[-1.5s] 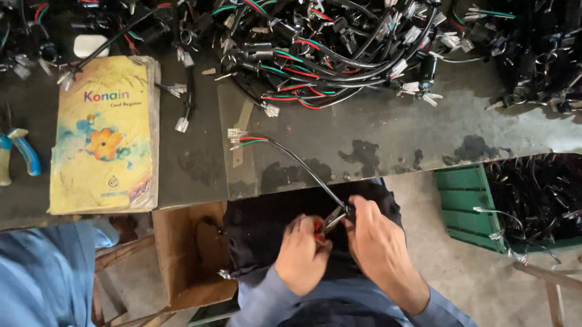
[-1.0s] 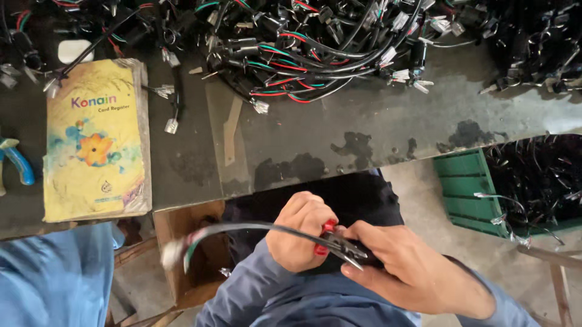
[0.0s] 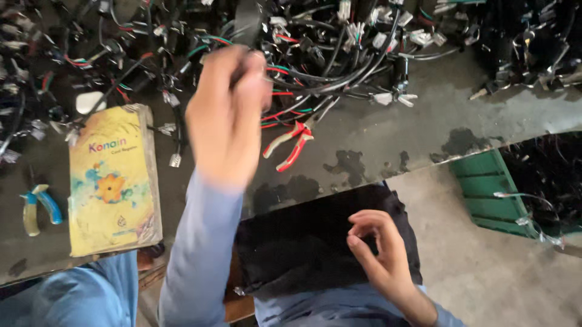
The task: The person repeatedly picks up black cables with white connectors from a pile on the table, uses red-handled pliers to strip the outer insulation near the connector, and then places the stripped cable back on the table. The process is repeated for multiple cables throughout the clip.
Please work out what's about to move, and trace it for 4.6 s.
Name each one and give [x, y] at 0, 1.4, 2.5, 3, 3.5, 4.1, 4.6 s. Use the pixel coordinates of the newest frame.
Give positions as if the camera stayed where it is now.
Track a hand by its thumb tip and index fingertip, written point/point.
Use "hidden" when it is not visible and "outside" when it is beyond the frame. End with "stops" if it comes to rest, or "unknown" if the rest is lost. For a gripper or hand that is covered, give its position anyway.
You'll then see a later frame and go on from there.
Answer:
red-handled pliers: [300, 136] [300, 136] [300, 136] [300, 136] [315, 280] [325, 258] [324, 259]
black cable with white connector: [246, 45] [279, 223] [264, 250] [317, 186] [305, 214] [295, 212] [291, 207]
left hand: [253, 105]/[257, 97] [304, 264]/[295, 243] [327, 276]/[329, 258] [330, 215]/[310, 177] [326, 284]/[319, 267] [326, 267]/[317, 256] [330, 269]/[319, 253]
right hand: [350, 239]/[353, 223] [329, 276]/[325, 253] [330, 275]/[333, 258] [358, 250]/[345, 226] [347, 264]/[339, 237] [341, 253]/[335, 234] [339, 245]/[338, 223]

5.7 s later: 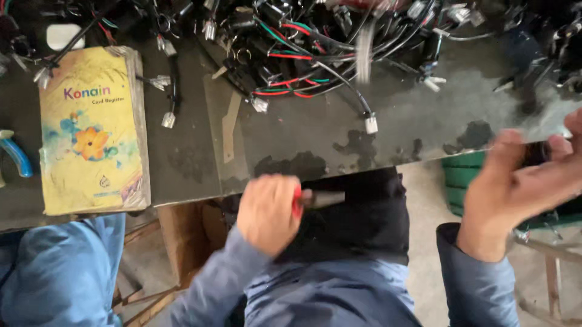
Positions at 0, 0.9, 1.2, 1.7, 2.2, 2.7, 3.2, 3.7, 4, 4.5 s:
red-handled pliers: [302, 200] [296, 137] stops
black cable with white connector: hidden [347, 24] [328, 175] [304, 169] [337, 234] [343, 241] [246, 218] [283, 194] [282, 205] [256, 191]
left hand: [305, 205]/[296, 195] [333, 27]/[334, 16] [288, 167]/[298, 155] [287, 203]/[303, 196] [322, 256]/[323, 248] [342, 251]/[335, 247] [264, 233]/[283, 235] [314, 245]/[297, 223] [320, 244]/[302, 225] [306, 239]/[284, 210]
right hand: [447, 158]/[475, 147] [308, 261]/[307, 234] [341, 221]/[340, 191] [333, 246]/[324, 235] [372, 170]/[372, 150] [371, 199]/[357, 213] [315, 259]/[318, 238] [326, 247]/[324, 225] [321, 252]/[323, 226] [319, 254]/[317, 229]

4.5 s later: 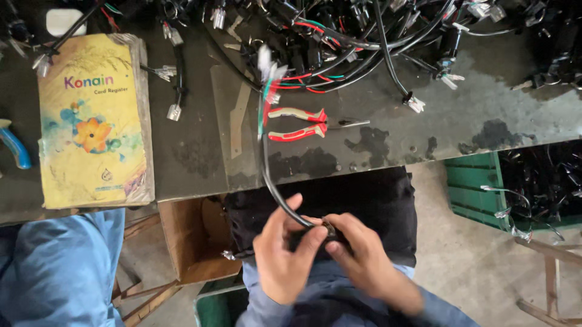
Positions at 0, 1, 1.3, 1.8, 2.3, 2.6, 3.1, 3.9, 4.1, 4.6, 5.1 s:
red-handled pliers: [311, 124] [311, 124] [311, 124] [334, 242] [323, 228] [323, 228] [329, 228] [313, 215] [306, 149] [292, 119] [292, 119]
black cable with white connector: [267, 177] [280, 221] [356, 174] [319, 174] [307, 168] [304, 170] [301, 173] [453, 7] hidden hidden hidden
black cable with white connector: [384, 45] [384, 45] [384, 45] [384, 45] [384, 45] [384, 45] [384, 45] [384, 45] [384, 45] [392, 235] [379, 230]
left hand: [318, 231]/[296, 199] [338, 250]/[340, 237] [336, 189]/[324, 146] [344, 249]/[339, 233] [327, 239]/[320, 224] [327, 236]/[317, 226] [339, 233]/[329, 220] [313, 220]/[308, 208] [319, 169]/[301, 141] [325, 214]/[325, 198] [356, 237]/[352, 223]
right hand: [329, 245]/[328, 220] [341, 259]/[341, 251] [367, 231]/[367, 204] [368, 237]/[359, 209] [346, 224]/[344, 199] [344, 222]/[341, 202] [342, 228]/[346, 209] [470, 162]/[501, 148] [421, 103]/[465, 67] [434, 254]/[431, 228] [419, 186]/[401, 201]

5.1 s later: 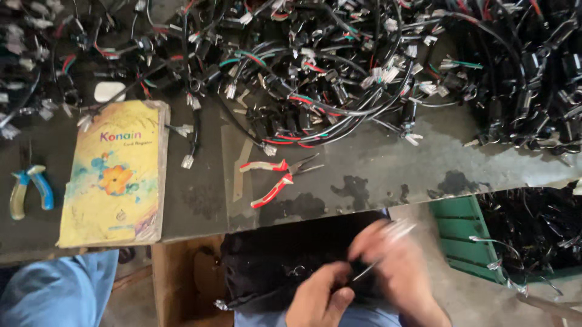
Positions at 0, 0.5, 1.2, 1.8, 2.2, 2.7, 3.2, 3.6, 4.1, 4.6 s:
red-handled pliers: [282, 175] [282, 175] [282, 175] [282, 175] [282, 175] [282, 175] [282, 175] [281, 225] [328, 281] [309, 280]
black cable with white connector: [359, 275] [241, 253] [274, 234] [258, 232] [261, 261] [265, 245] [293, 223] [348, 187] [299, 229] [290, 214]
left hand: [345, 288]/[340, 276] [257, 266]/[277, 274] [307, 266]/[298, 250] [308, 277]/[294, 252] [324, 288]/[316, 260] [315, 298]/[320, 276] [339, 300]/[330, 269] [288, 233]/[279, 220] [339, 284]/[334, 268] [313, 293]/[307, 277]
right hand: [390, 234]/[377, 249] [306, 297]/[307, 289] [314, 284]/[312, 263] [318, 289]/[317, 267] [325, 290]/[326, 270] [325, 291]/[323, 285] [347, 295]/[334, 282] [352, 253]/[352, 237] [343, 293]/[331, 267] [330, 275]/[327, 254]

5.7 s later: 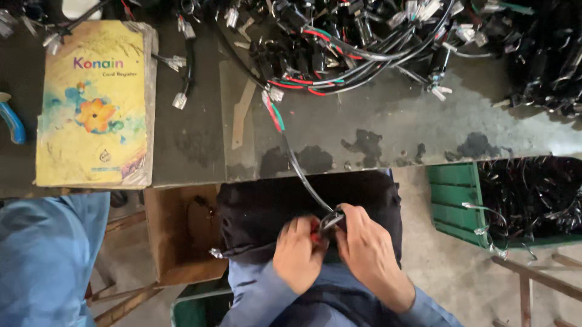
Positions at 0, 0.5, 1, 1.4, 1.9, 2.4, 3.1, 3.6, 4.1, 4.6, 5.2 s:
red-handled pliers: [321, 229] [325, 246] [302, 213] [334, 105] stops
black cable with white connector: [296, 168] [273, 218] hidden hidden hidden hidden hidden hidden hidden hidden hidden
black cable with white connector: hidden hidden hidden [363, 43] [387, 209] [376, 211] [270, 169] [286, 164] [295, 169] [269, 202] [291, 182]
left hand: [321, 238]/[314, 222] [333, 237]/[325, 225] [302, 217]/[300, 203] [359, 57]/[367, 28] [360, 224]/[361, 220] [346, 229]/[343, 234] [307, 209]/[306, 194] [314, 221]/[304, 195] [315, 227]/[306, 201] [327, 230]/[331, 217] [343, 236]/[343, 205]
right hand: [337, 224]/[342, 203] [345, 275]/[336, 247] [475, 169]/[477, 153] [329, 232]/[344, 208] [416, 189]/[387, 181] [425, 179]/[394, 182] [323, 226]/[324, 207] [318, 234]/[321, 210] [316, 241]/[316, 216] [322, 233]/[327, 219] [355, 239]/[345, 223]

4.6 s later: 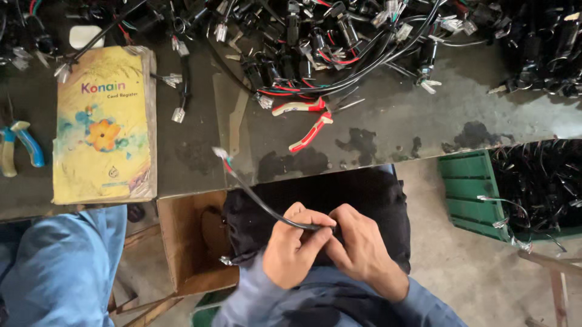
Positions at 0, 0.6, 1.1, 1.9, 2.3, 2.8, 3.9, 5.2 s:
red-handled pliers: [319, 114] [319, 114] [315, 207] [318, 221] [318, 228] [309, 187] [324, 112] [324, 112]
black cable with white connector: [271, 212] [289, 191] [346, 162] [291, 162] [288, 172] hidden hidden hidden
black cable with white connector: hidden hidden hidden hidden hidden hidden [349, 220] [284, 173]
left hand: [329, 235]/[331, 221] [343, 239]/[340, 209] [323, 213]/[318, 204] [322, 230]/[312, 221] [324, 235]/[315, 222] [311, 195]/[304, 184] [342, 231]/[338, 224] [315, 224]/[304, 204]
right hand: [325, 238]/[329, 223] [355, 241]/[345, 226] [368, 220]/[363, 201] [337, 215]/[334, 196] [337, 213]/[342, 190] [533, 105]/outside [360, 183]/[351, 202] [324, 232]/[319, 218]

